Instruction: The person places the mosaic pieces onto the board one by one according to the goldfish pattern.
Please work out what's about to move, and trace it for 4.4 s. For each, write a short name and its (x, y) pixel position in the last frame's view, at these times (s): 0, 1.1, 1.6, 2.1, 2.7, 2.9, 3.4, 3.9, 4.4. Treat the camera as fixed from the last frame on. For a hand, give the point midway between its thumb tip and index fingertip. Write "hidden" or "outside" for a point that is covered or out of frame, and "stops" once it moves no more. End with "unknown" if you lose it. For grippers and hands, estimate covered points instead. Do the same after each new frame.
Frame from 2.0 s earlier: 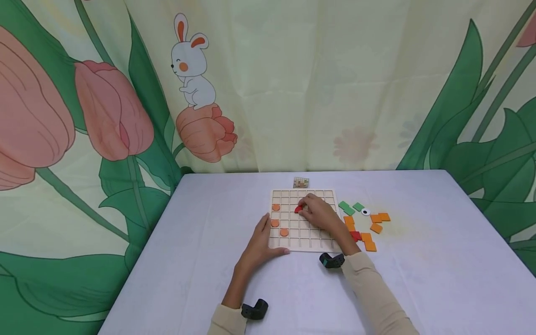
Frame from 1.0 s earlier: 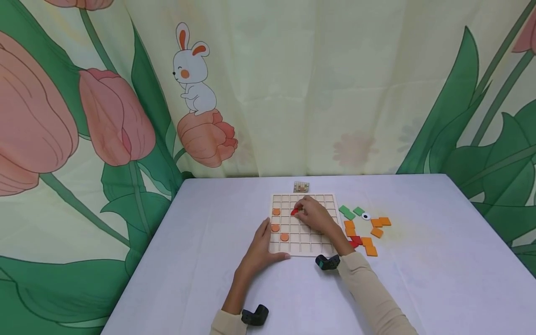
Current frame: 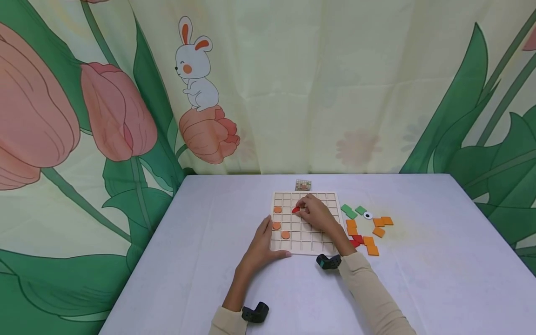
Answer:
right hand: (299, 211) (299, 211) (307, 210) (334, 214) (355, 223) (355, 224) (356, 222) (353, 222) (351, 219)

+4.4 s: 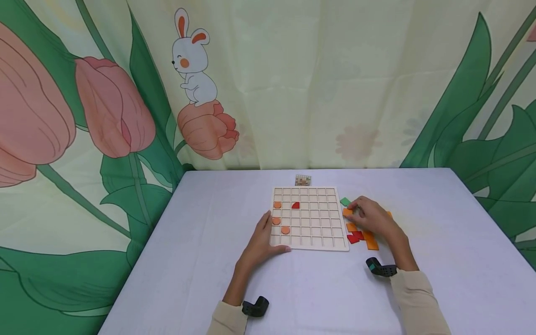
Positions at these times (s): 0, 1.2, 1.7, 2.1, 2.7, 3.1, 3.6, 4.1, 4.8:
orange square mosaic piece: (348, 212) (301, 213) (296, 212) stops
right hand: (351, 214) (304, 215) (299, 214) (298, 215) (297, 215) (297, 215) (302, 213) (324, 210) (362, 209)

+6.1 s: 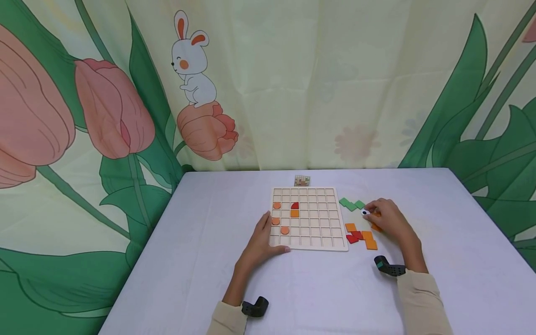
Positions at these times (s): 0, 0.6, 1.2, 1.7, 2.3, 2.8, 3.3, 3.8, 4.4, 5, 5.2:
white round eye piece: (365, 212) (352, 211) (330, 216) (313, 218) (297, 220) stops
right hand: (368, 214) (355, 214) (333, 217) (316, 221) (299, 223) (298, 223) (297, 223) (300, 221) (334, 212) (353, 224) (354, 227)

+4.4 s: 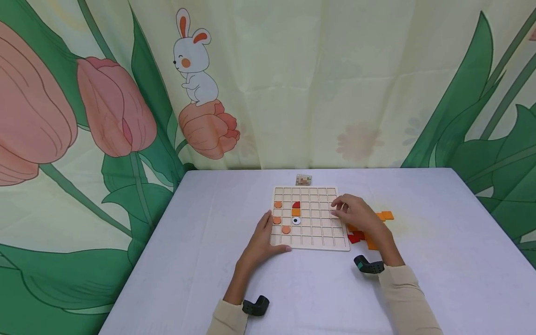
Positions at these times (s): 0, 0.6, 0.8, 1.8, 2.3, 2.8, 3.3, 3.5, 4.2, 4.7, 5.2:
red quarter-circle mosaic piece: (359, 234) (359, 234) (359, 234) (357, 230) (358, 229) (359, 228) (356, 225) (351, 222) (322, 222) (304, 227) (299, 229)
right hand: (335, 211) (354, 224) (355, 227) (361, 234) (362, 233) (363, 232) (360, 228) (355, 226) (325, 226) (306, 230) (299, 232)

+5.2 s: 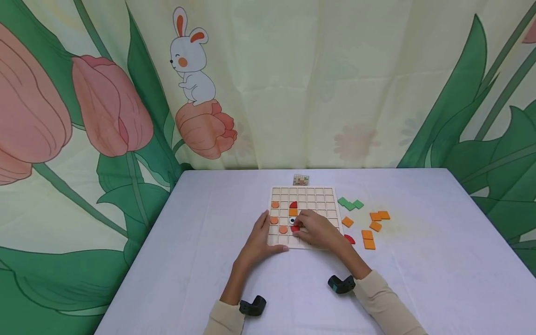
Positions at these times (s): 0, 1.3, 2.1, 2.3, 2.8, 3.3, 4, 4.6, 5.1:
orange square mosaic piece: (348, 221) (348, 221) (347, 221) (347, 221) (348, 221) (342, 216) (307, 213) (302, 212) (302, 212)
right hand: (297, 232) (301, 227) (342, 218) (347, 224) (350, 223) (345, 218) (309, 215) stops

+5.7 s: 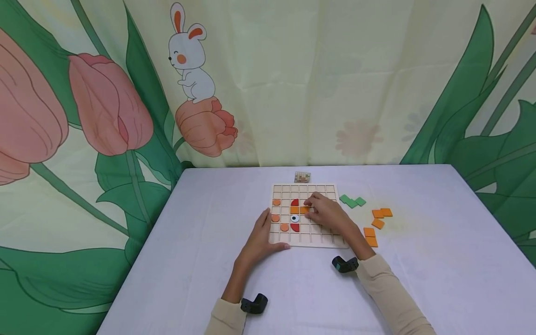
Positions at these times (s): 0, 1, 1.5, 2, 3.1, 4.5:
orange square mosaic piece: (378, 213) (379, 213) (379, 213) (375, 212) (357, 212) (305, 219)
right hand: (308, 211) (358, 209) (377, 217) (375, 216) (360, 214) (307, 221)

